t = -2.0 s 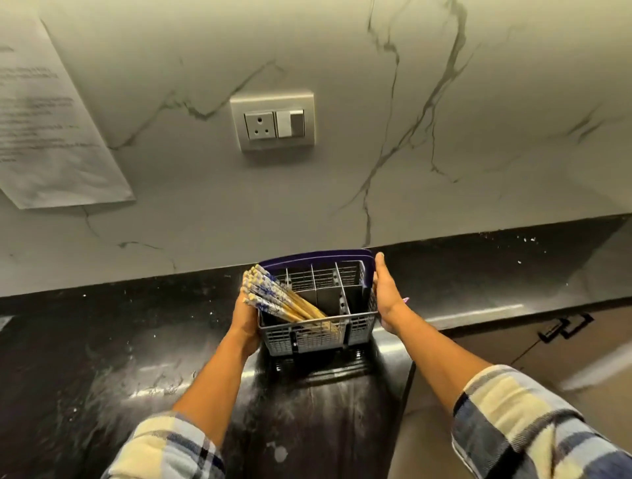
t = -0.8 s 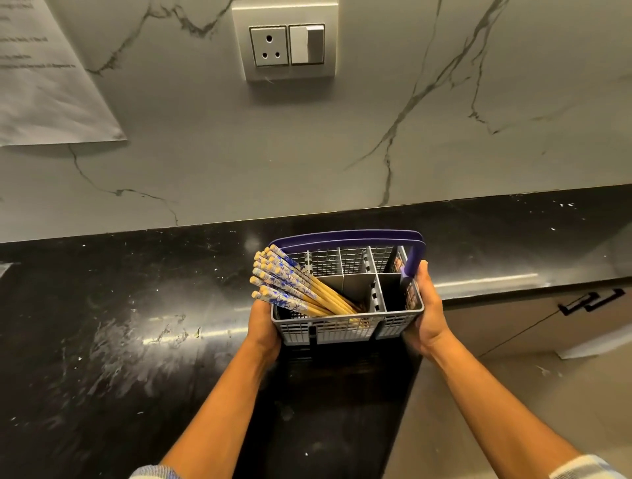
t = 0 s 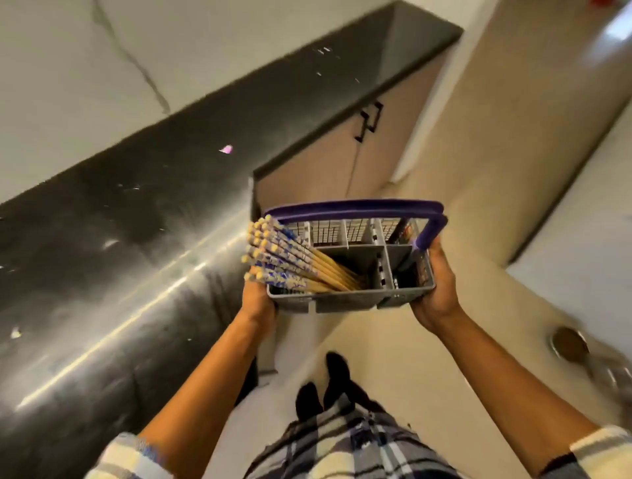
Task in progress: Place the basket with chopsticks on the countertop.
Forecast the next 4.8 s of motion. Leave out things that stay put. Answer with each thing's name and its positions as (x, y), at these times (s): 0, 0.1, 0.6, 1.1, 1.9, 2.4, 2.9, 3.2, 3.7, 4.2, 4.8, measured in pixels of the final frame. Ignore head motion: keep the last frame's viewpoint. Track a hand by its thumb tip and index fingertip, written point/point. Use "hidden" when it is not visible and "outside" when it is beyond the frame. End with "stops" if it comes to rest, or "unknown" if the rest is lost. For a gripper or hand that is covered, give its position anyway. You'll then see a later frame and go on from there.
grey cutlery basket with purple handle: (351, 262) (390, 282) (529, 434) outside hidden hidden hidden hidden hidden hidden hidden
left hand: (271, 259)/(291, 254) (305, 265)/(323, 262) (446, 371)/(474, 384) outside unknown
right hand: (438, 239)/(400, 233) (485, 270)/(444, 255) outside outside unknown

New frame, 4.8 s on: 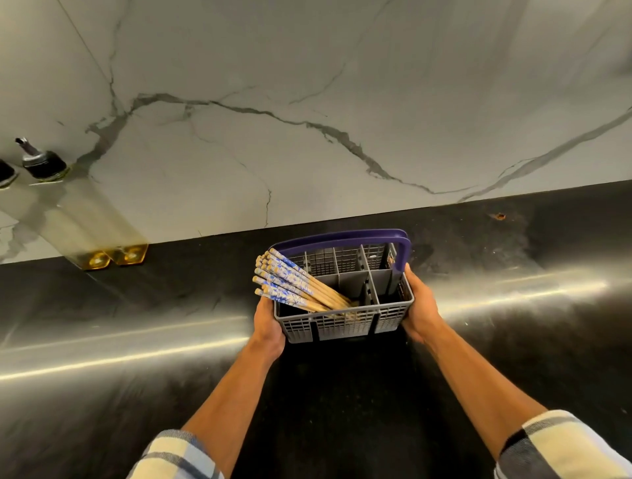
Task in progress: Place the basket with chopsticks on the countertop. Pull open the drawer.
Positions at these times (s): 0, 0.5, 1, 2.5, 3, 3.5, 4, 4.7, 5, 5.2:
left hand: (273, 287)/(297, 283) (275, 289)/(296, 286) (250, 268)/(219, 238) outside/(234, 439) outside outside outside outside outside outside
right hand: (403, 263)/(377, 273) (403, 268)/(379, 277) (419, 253)/(432, 222) outside/(464, 423) outside outside outside outside outside outside

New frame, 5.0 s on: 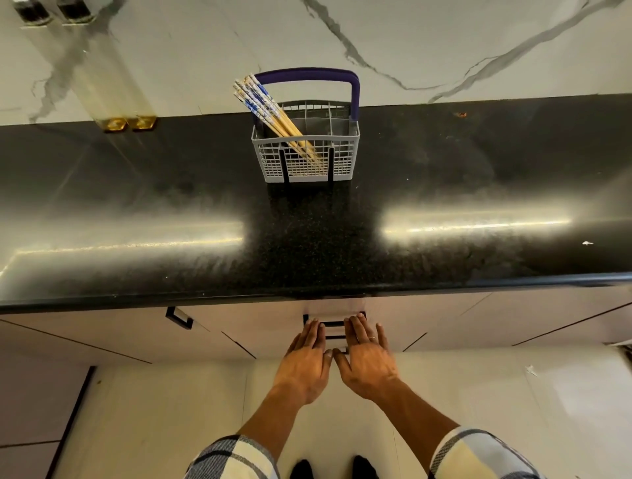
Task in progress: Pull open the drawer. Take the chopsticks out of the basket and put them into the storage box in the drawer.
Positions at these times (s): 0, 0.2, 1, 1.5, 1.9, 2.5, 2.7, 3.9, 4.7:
kitchen drawer with black handle: (334, 316) (335, 320) (338, 329) (345, 363) (349, 376) (351, 389) (351, 386) (350, 360) (350, 360)
left hand: (330, 349)/(320, 320) (332, 357)/(320, 328) (333, 401)/(323, 365) outside/(331, 442) outside outside outside (240, 393)/(207, 300) (250, 179)/(214, 124)
right hand: (334, 350)/(349, 317) (334, 358)/(350, 324) (333, 413)/(358, 369) outside/(363, 441) outside outside outside (309, 400)/(337, 328) (290, 187)/(318, 141)

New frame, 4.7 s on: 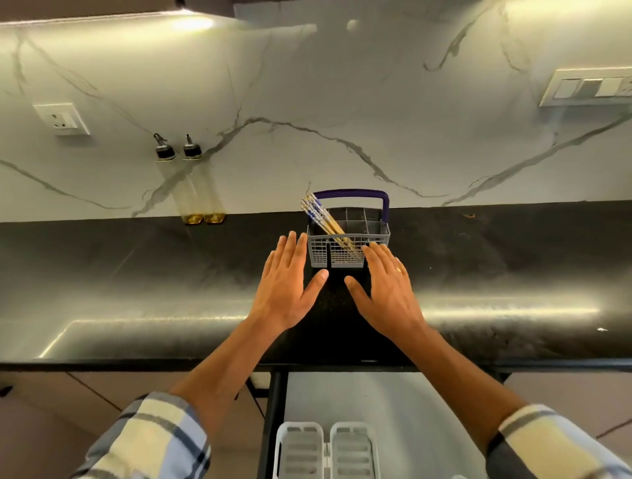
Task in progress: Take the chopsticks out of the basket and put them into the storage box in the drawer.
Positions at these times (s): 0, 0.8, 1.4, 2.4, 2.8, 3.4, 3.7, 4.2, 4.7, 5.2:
pair of wooden chopsticks with blue-white tops: hidden hidden (316, 217) (313, 212) (309, 205) (279, 154) (272, 166) (279, 398) (280, 461) (284, 470)
pair of wooden chopsticks with blue-white tops: hidden hidden (325, 214) (322, 211) (320, 206) (332, 153) (338, 170) (348, 388) (336, 472) outside
left hand: (323, 270)/(300, 233) (310, 236)/(296, 228) (318, 217)/(320, 221) (313, 211)/(317, 212) (307, 200)/(311, 201) (271, 141)/(274, 139) (262, 152)/(265, 149) (278, 370)/(283, 366) (289, 435)/(291, 435) (295, 444)/(297, 443)
right hand: (348, 275)/(366, 244) (332, 235)/(343, 216) (329, 218)/(328, 221) (322, 217)/(321, 218) (318, 206)/(317, 208) (340, 150)/(339, 151) (348, 168)/(348, 171) (353, 370)/(350, 370) (338, 457)/(337, 460) (336, 461)/(335, 465)

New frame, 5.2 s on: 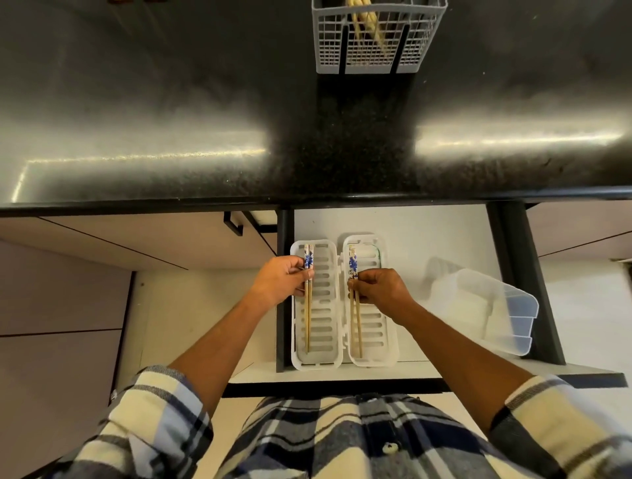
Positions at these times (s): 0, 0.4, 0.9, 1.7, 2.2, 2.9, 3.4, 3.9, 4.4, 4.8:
pair of wooden chopsticks with blue-white tops: (308, 299) (308, 309) (309, 307) (310, 310) (310, 298) (302, 305) (303, 308) (304, 319) stops
pair of wooden chopsticks with blue-white tops: (355, 301) (355, 302) (356, 305) (356, 304) (357, 306) (354, 305) (353, 307) (356, 314) stops
left hand: (312, 274)/(313, 273) (313, 286)/(315, 284) (309, 279)/(309, 282) (303, 277)/(301, 278) (303, 276)/(303, 277) (306, 311)/(306, 292) (309, 302)/(308, 299) (292, 63)/(282, 55) outside outside
right hand: (351, 284)/(350, 287) (351, 285)/(350, 285) (350, 281)/(352, 289) (349, 280)/(351, 285) (357, 282)/(358, 285) (358, 288)/(356, 287) (360, 288)/(357, 284) (405, 79)/(399, 75) outside outside

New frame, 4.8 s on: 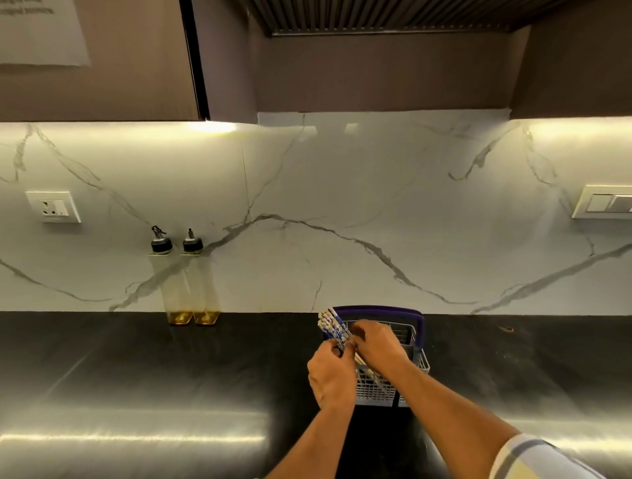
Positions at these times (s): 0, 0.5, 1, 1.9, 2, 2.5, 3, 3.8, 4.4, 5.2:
pair of wooden chopsticks with blue-white tops: (348, 351) (346, 350) (345, 351) (354, 342) (354, 354) (374, 398) outside outside outside outside
pair of wooden chopsticks with blue-white tops: (357, 345) (355, 344) (357, 342) (365, 331) (369, 345) (384, 388) outside outside outside outside
left hand: (349, 338)/(342, 342) (341, 339)/(346, 346) (341, 331)/(347, 340) (351, 306)/(354, 319) (355, 312)/(360, 325) (374, 355)/(380, 367) outside outside outside outside
right hand: (355, 334)/(353, 333) (348, 337)/(351, 340) (349, 328)/(348, 331) (358, 316)/(354, 316) (360, 324)/(356, 325) (376, 366)/(370, 365) outside outside outside outside

